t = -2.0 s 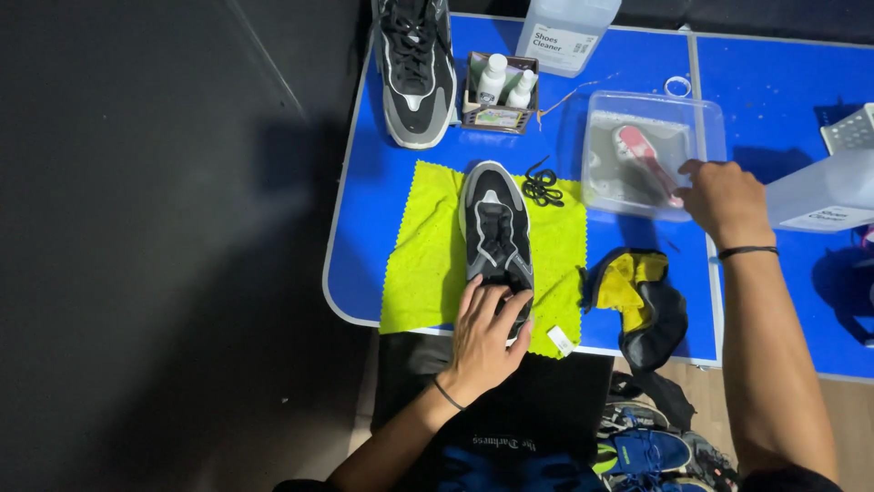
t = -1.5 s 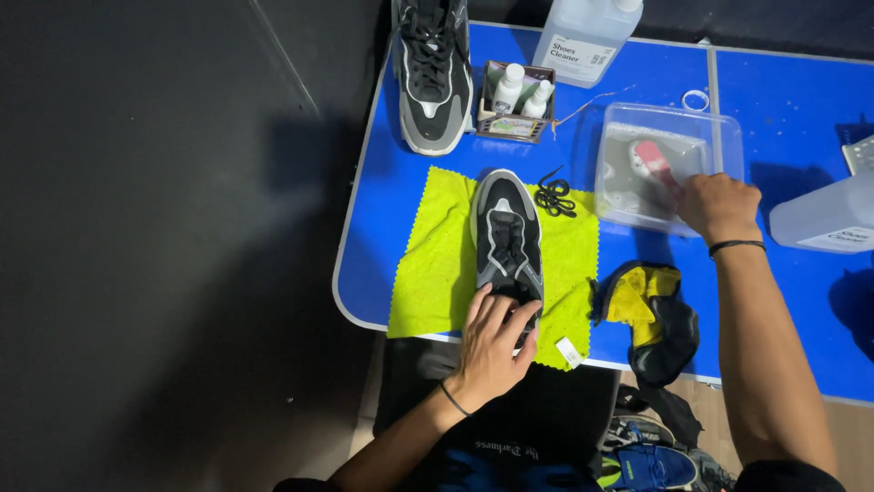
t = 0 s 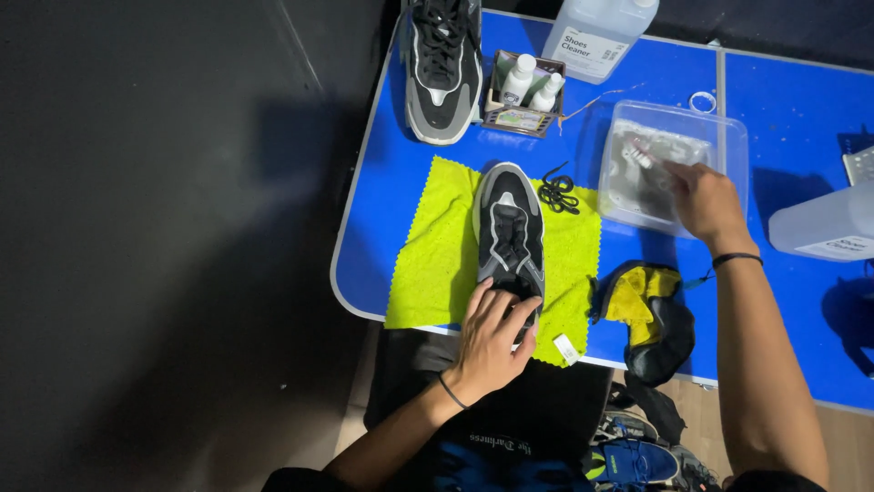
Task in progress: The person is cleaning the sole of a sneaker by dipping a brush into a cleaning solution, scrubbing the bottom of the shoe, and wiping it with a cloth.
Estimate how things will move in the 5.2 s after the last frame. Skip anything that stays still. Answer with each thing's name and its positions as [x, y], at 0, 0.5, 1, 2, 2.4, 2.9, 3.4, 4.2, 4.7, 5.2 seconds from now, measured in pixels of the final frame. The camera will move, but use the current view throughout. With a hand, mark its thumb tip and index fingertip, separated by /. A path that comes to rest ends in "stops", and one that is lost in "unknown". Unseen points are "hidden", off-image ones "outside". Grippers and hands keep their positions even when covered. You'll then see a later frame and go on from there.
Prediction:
pink scrub brush: [658, 168] [669, 186] [663, 185] [685, 169] [661, 170] [712, 192] [666, 176] [680, 208] [664, 204] [698, 159]
right hand: [679, 179]/[664, 162] [696, 198]/[681, 200] [683, 194]/[674, 187] [719, 174]/[710, 166] [686, 190]/[678, 187] [745, 207]/[731, 197] [694, 195]/[680, 185] [716, 216]/[698, 206] [697, 213]/[689, 210] [734, 180]/[721, 168]

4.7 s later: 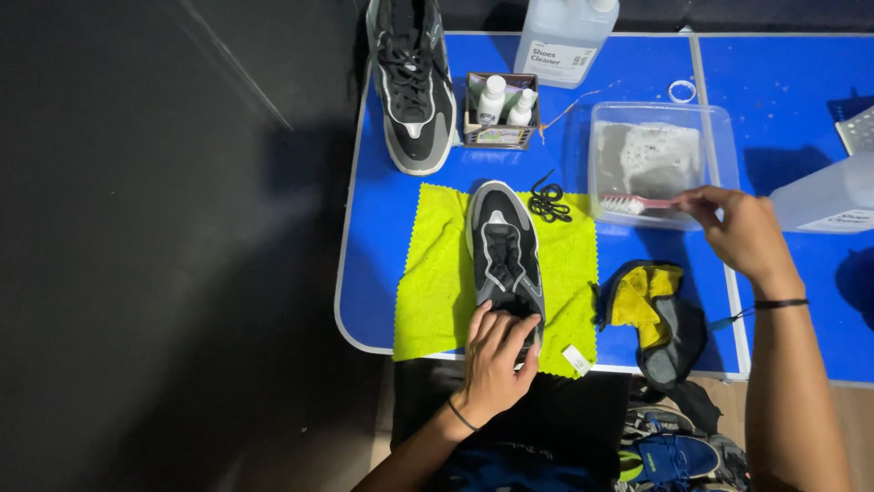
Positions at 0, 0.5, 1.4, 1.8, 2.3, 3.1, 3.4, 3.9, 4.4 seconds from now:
black and gray unlaced sneaker: [507, 267] [506, 265] [505, 268] [503, 264] [489, 256] [472, 250] [485, 258] stops
pink scrub brush: [647, 204] [680, 150] [664, 205] [654, 176] [635, 187] [662, 177] [658, 178] [640, 178] [649, 176]
left hand: [535, 342]/[538, 320] [535, 344]/[538, 319] [544, 350]/[537, 308] [560, 341]/[519, 335] [501, 282]/[495, 286] [428, 291]/[428, 275] [435, 288]/[420, 265] [498, 282]/[460, 237] [465, 260]/[462, 240]
right hand: [686, 204]/[677, 202] [721, 164]/[706, 153] [710, 210]/[693, 201] [700, 194]/[675, 176] [681, 204]/[653, 186] [704, 193]/[681, 178] [677, 195]/[677, 180] [656, 187]/[643, 173] [674, 187]/[656, 180]

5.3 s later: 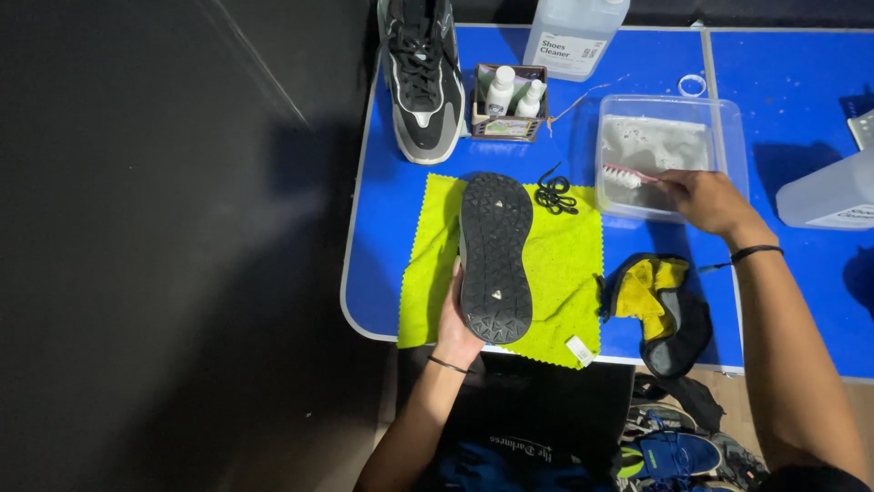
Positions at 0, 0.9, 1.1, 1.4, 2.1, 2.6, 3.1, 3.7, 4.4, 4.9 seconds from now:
black and gray unlaced sneaker: [493, 258] [495, 259] [495, 259] [497, 257] [496, 257] [496, 257] [498, 257] [491, 253] [505, 242] [493, 244]
pink scrub brush: [645, 179] [648, 159] [643, 164] [671, 156] [717, 171] [720, 171] [712, 186] [509, 308] [510, 315] [517, 313]
left hand: [460, 266]/[478, 246] [464, 269]/[480, 252] [466, 270]/[479, 251] [466, 271]/[478, 251] [463, 273]/[475, 252] [463, 272]/[476, 253] [466, 263]/[488, 252] [457, 256]/[481, 247] [465, 255]/[499, 247] [452, 251]/[493, 241]
right hand: [660, 186]/[651, 180] [672, 177]/[648, 156] [663, 188]/[645, 154] [700, 182]/[680, 152] [734, 193]/[726, 177] [740, 204]/[730, 175] [729, 218]/[721, 201] [538, 335]/[518, 313] [535, 334]/[511, 316] [540, 325]/[522, 306]

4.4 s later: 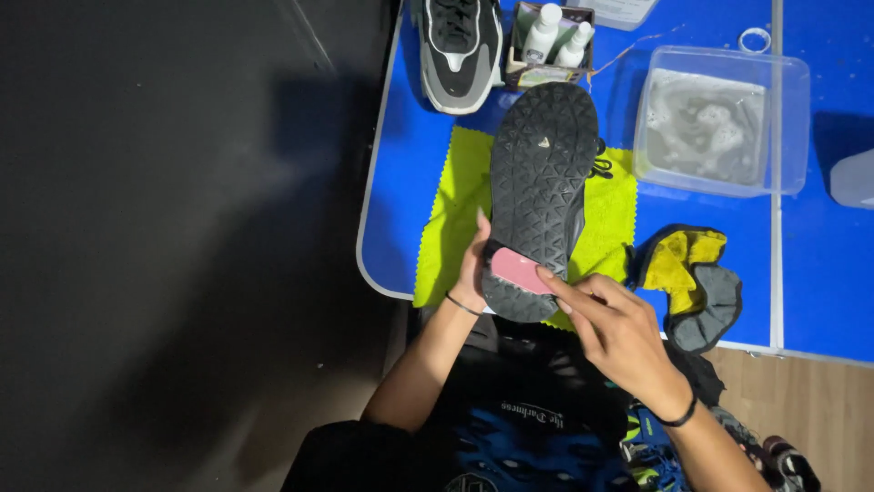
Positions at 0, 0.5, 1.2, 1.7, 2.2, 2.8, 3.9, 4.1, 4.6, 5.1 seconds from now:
black and gray unlaced sneaker: [537, 202] [521, 205] [520, 214] [522, 207] [526, 190] stops
pink scrub brush: [541, 280] [545, 278] [520, 320] [550, 275] [560, 238] [537, 279] [559, 287] [550, 285] [511, 269] [513, 253]
left hand: [492, 214]/[529, 207] [478, 210]/[520, 201] [476, 220]/[489, 204] [490, 189]/[504, 189] [501, 181]/[503, 177] [489, 192]/[490, 192] [481, 191]/[495, 177] [482, 190]/[494, 175] [477, 193]/[485, 190] [483, 193]/[482, 193]
right hand: [566, 300]/[542, 280] [568, 292]/[552, 271] [537, 337]/[525, 313] [574, 293]/[557, 281] [577, 263]/[562, 247] [552, 303]/[538, 290] [581, 311]/[573, 289] [569, 309]/[562, 282] [525, 297]/[521, 264] [526, 277]/[522, 244]

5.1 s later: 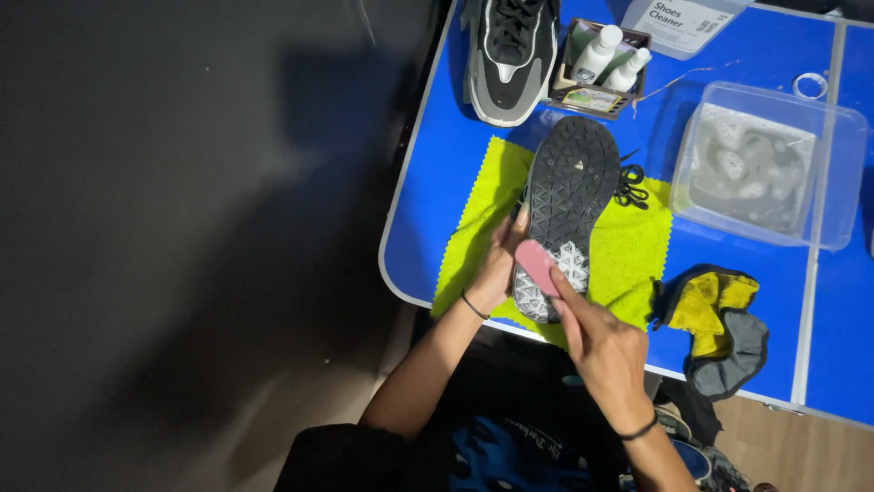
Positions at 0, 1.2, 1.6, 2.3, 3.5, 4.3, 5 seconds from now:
pink scrub brush: [548, 280] [544, 335] [579, 302] [555, 329] [593, 280] [576, 275] [575, 280]
left hand: [524, 214]/[516, 211] [526, 211]/[527, 207] [526, 211]/[535, 201] [525, 210]/[532, 198] [530, 212]/[539, 199] [528, 214]/[520, 210] [527, 211]/[537, 199]
right hand: [558, 307]/[558, 272] [554, 364]/[553, 335] [588, 340]/[590, 307] [564, 360]/[570, 328] [597, 315]/[605, 281] [576, 308]/[584, 273] [577, 317]/[584, 280]

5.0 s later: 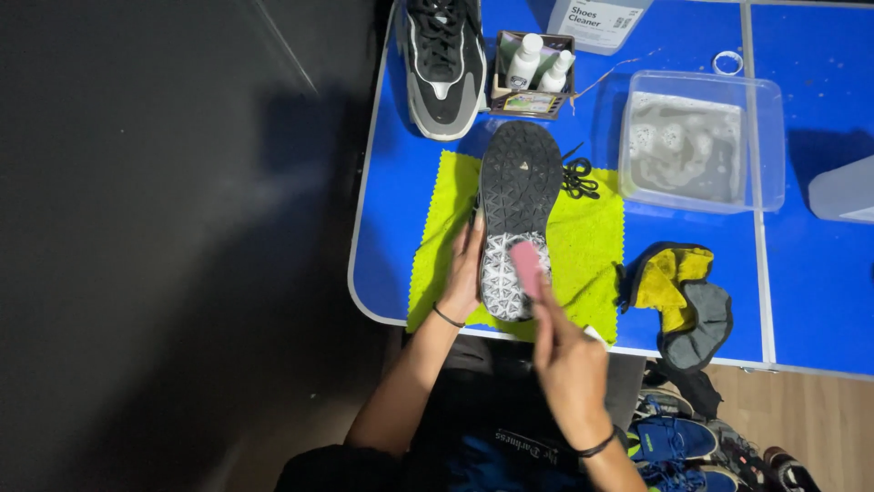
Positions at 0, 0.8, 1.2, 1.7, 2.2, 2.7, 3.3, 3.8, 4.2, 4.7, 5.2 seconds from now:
pink scrub brush: [533, 280] [503, 303] [525, 304] [554, 310] [538, 321] [499, 300] [535, 331] [547, 323] [517, 332] [530, 330] [552, 292]
left hand: [479, 221]/[490, 208] [475, 224]/[471, 211] [477, 221]/[490, 205] [478, 220]/[489, 205] [477, 219]/[485, 205] [478, 216]/[485, 201] [478, 217]/[477, 213] [478, 217]/[484, 209] [480, 214]/[479, 210] [481, 216]/[486, 207] [481, 216]/[487, 205]
right hand: [539, 316]/[541, 279] [512, 336]/[514, 298] [535, 340]/[529, 315] [561, 348]/[565, 315] [546, 348]/[549, 319] [509, 327]/[509, 294] [548, 361]/[549, 331] [556, 354]/[560, 325] [529, 357]/[527, 328] [539, 357]/[540, 327] [560, 327]/[565, 291]

